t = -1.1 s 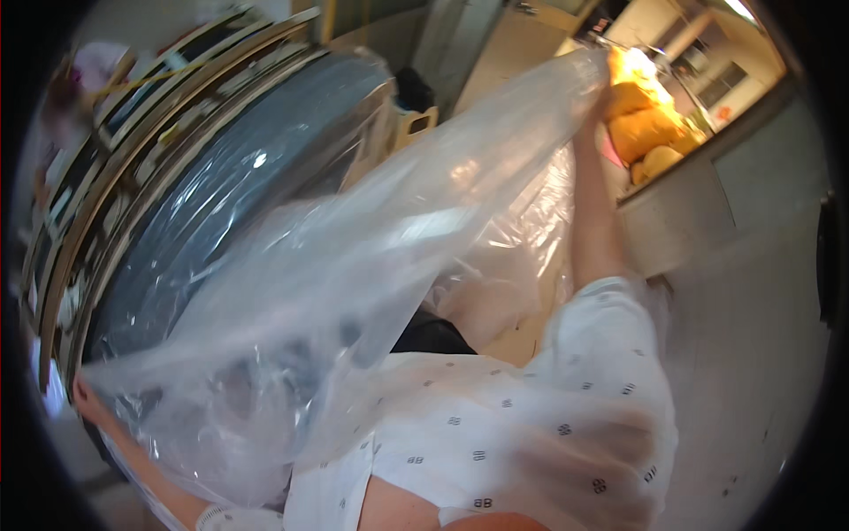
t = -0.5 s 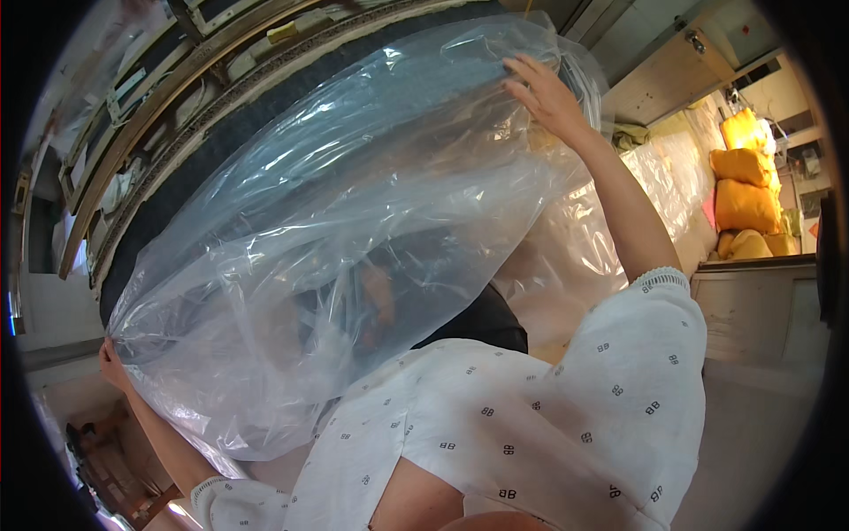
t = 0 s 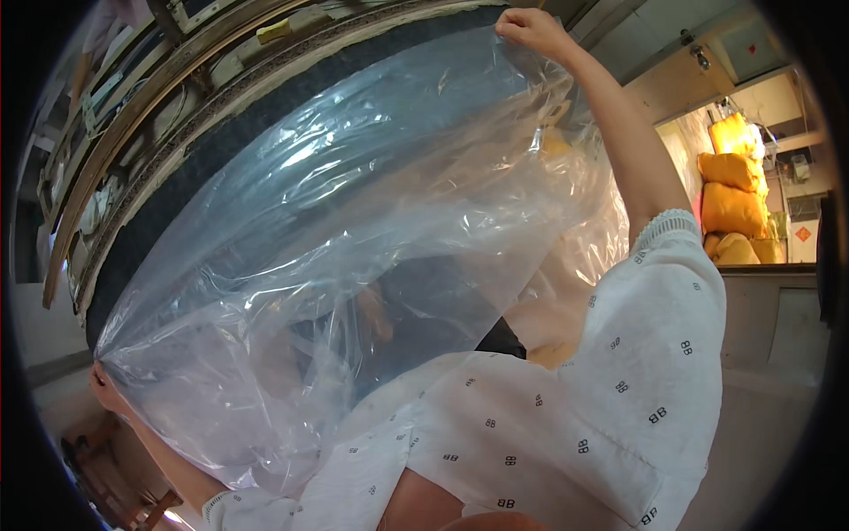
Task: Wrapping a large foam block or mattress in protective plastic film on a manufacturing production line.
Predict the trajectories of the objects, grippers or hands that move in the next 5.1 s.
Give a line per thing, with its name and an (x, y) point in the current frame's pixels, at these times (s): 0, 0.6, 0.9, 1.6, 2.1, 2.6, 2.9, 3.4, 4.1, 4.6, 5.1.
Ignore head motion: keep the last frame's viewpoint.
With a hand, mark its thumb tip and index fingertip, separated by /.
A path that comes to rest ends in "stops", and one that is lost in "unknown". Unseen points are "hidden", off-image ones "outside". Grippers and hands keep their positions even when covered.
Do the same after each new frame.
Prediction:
large clear plastic film: (338, 246) (320, 278) (304, 271) (298, 220) (300, 217) (315, 243) (352, 247) (369, 249) (276, 298) (311, 301) (350, 235)
left hand: (95, 365)/(96, 366) (102, 434)/(100, 426) (75, 360)/(76, 356) (73, 302)/(75, 308) (67, 323)/(71, 321) (72, 396)/(70, 397) (134, 178)/(128, 177) (252, 205)/(256, 224) (91, 295)/(90, 300) (92, 293)/(91, 295) (109, 296)/(110, 291)
right hand: (496, 35)/(501, 35) (472, 9)/(470, 7) outside outside outside (553, 32)/(534, 37) (545, 48)/(518, 50) (473, 62)/(481, 39) (479, 194)/(468, 183) (555, 199)/(545, 184) unknown

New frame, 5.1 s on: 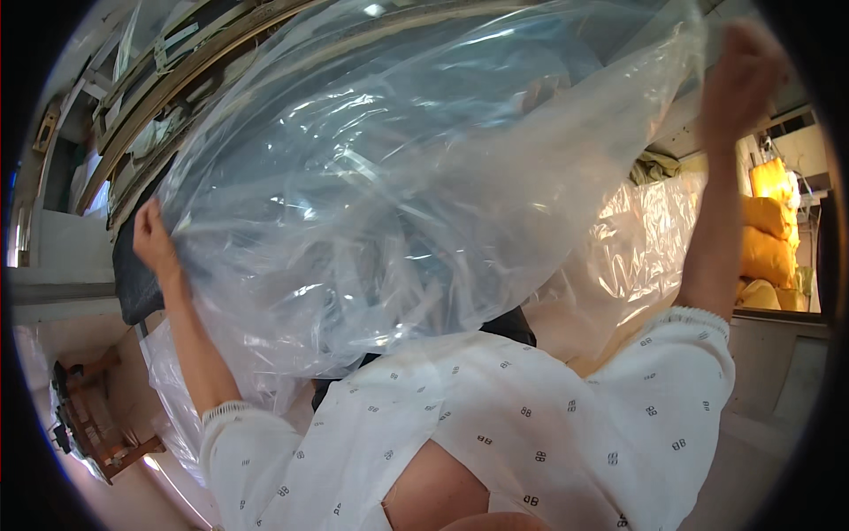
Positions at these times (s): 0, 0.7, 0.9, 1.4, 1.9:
large clear plastic film: (391, 199) (356, 207) (350, 191) (338, 210) (330, 213)
left hand: (153, 201)/(154, 198) (124, 256)/(125, 255) (125, 258)/(126, 257) (121, 354)/(121, 349) (121, 351)/(120, 344)

